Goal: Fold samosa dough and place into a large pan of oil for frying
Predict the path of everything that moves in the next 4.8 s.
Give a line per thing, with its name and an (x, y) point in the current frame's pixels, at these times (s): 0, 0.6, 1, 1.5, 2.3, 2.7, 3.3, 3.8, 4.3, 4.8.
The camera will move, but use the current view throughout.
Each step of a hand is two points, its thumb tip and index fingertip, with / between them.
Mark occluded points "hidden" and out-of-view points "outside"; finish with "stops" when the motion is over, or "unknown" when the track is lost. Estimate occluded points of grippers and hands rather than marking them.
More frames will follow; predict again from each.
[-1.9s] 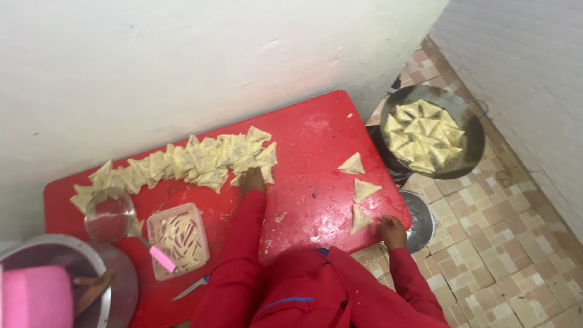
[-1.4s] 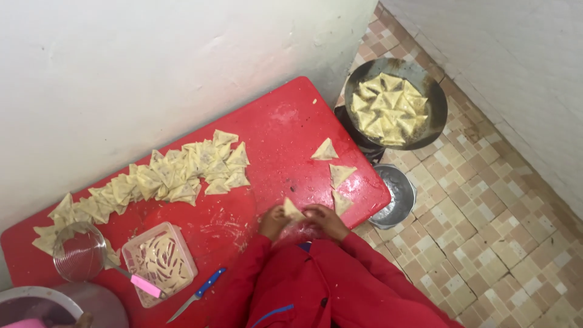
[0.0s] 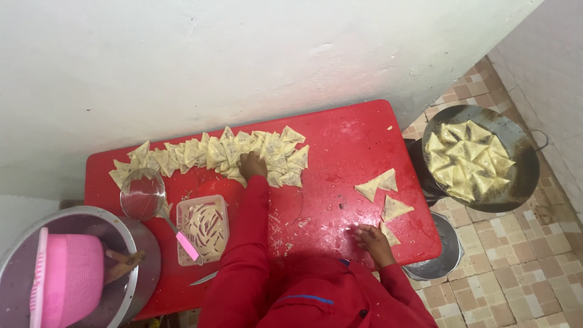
folded raw samosa: hidden (244, 286) (215, 315) (230, 261) (309, 210) (316, 211) (317, 209) (338, 226) (361, 217) (361, 217)
left hand: (262, 157)/(258, 155) (232, 295)/(235, 287) outside/(200, 321) (215, 268)/(215, 261) (304, 214)/(307, 207) (311, 211)/(312, 204) (314, 210)/(316, 203) (334, 227)/(338, 221) (272, 175)/(264, 166) (280, 166)/(273, 166)
right hand: (359, 231)/(359, 225) (233, 257)/(222, 228) (229, 275)/(228, 246) (234, 246)/(228, 238) (336, 234)/(319, 217) (342, 234)/(321, 217) (350, 236)/(332, 217) (353, 231)/(353, 226) (378, 243)/(380, 238) (371, 241)/(374, 234)

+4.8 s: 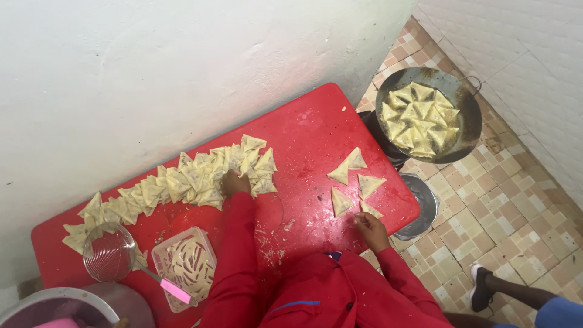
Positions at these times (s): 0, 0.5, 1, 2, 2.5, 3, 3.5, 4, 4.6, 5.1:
folded raw samosa: hidden (329, 213) (326, 152) stops
folded raw samosa: hidden hidden hidden (302, 210) (318, 231) (319, 176) stops
folded raw samosa: hidden hidden hidden hidden hidden hidden hidden hidden (315, 207) (305, 147)
left hand: (246, 174)/(239, 175) (322, 210)/(323, 206) (231, 158)/(224, 156) (301, 208)/(297, 201) (313, 230)/(310, 226) (263, 233)/(262, 228) (241, 182)/(235, 181) (248, 181)/(243, 182) (293, 229)/(291, 223) (258, 175)/(251, 172)
right hand: (353, 220)/(353, 213) (330, 208)/(330, 204) (331, 194)/(332, 187) (321, 214)/(316, 204) (322, 232)/(326, 229) (339, 189)/(339, 187) (365, 222)/(363, 218) (365, 230)/(363, 225) (310, 199)/(311, 199) (341, 208)/(340, 204)

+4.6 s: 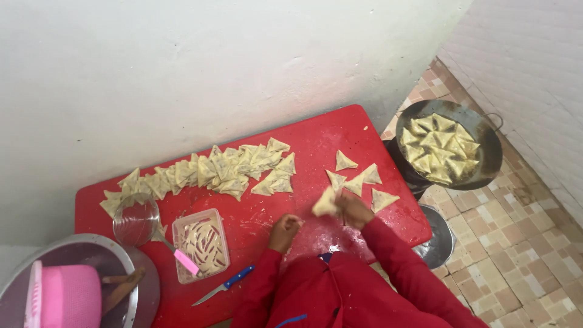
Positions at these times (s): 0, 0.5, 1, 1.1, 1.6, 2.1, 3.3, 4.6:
folded raw samosa: (325, 203) (323, 152) stops
folded raw samosa: hidden hidden (309, 168) (336, 204) (344, 235) (375, 226) stops
left hand: (302, 223)/(300, 219) (276, 173)/(270, 170) (302, 171)/(301, 174) (324, 200)/(322, 204) (298, 231)/(298, 229) (261, 198)/(260, 198) (308, 217)/(306, 212) (325, 228)/(323, 220)
right hand: (321, 195)/(323, 195) (350, 213)/(350, 211) (375, 238)/(375, 235) (366, 230)/(361, 230) (346, 226)/(352, 221) (397, 228)/(404, 222) (329, 208)/(330, 201) (337, 232)/(335, 234)

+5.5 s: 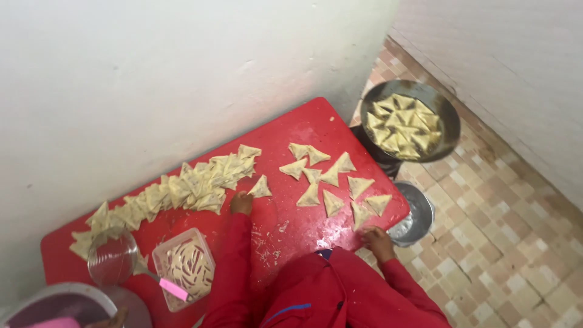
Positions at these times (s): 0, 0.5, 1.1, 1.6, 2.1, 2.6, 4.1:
folded raw samosa: (261, 188) (274, 181) (298, 189) stops
left hand: (255, 190)/(250, 190) (274, 183)/(267, 182) (281, 258)/(262, 239) (280, 267)/(264, 251) (283, 262)/(266, 252) (281, 259)/(263, 253) (272, 247)/(266, 246)
right hand: (363, 231)/(362, 227) (376, 246)/(377, 242) (366, 228)/(366, 227) (386, 212)/(401, 201) (388, 212)/(395, 207) (383, 216)/(391, 213) (390, 219)/(400, 206)

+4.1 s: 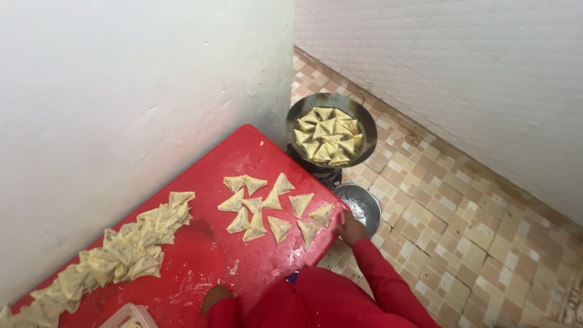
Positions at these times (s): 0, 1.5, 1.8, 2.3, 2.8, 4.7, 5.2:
wire skimmer with pink handle: hidden outside outside (114, 202) (301, 136) (370, 123) (368, 125)
left hand: (229, 290)/(223, 291) outside outside (195, 259)/(203, 251) (300, 225)/(304, 215) unknown
right hand: (335, 226)/(342, 211) (322, 241)/(328, 222) (325, 248)/(333, 233) (283, 254)/(277, 239) (297, 236)/(293, 216) (380, 182)/(384, 177) (381, 181)/(381, 175)

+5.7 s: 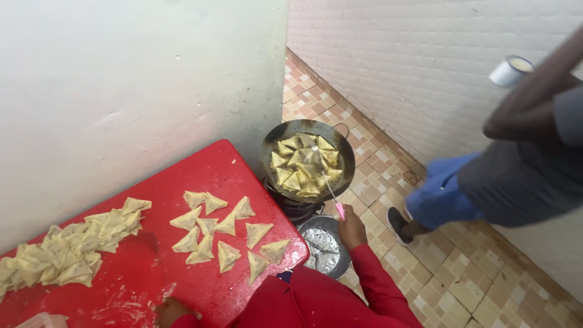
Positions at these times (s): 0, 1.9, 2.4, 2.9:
wire skimmer with pink handle: (318, 169) (317, 173) (316, 166) (303, 164)
right hand: (341, 219)/(342, 206) (349, 227)/(349, 215) (340, 214)/(343, 201) (326, 207)/(327, 192)

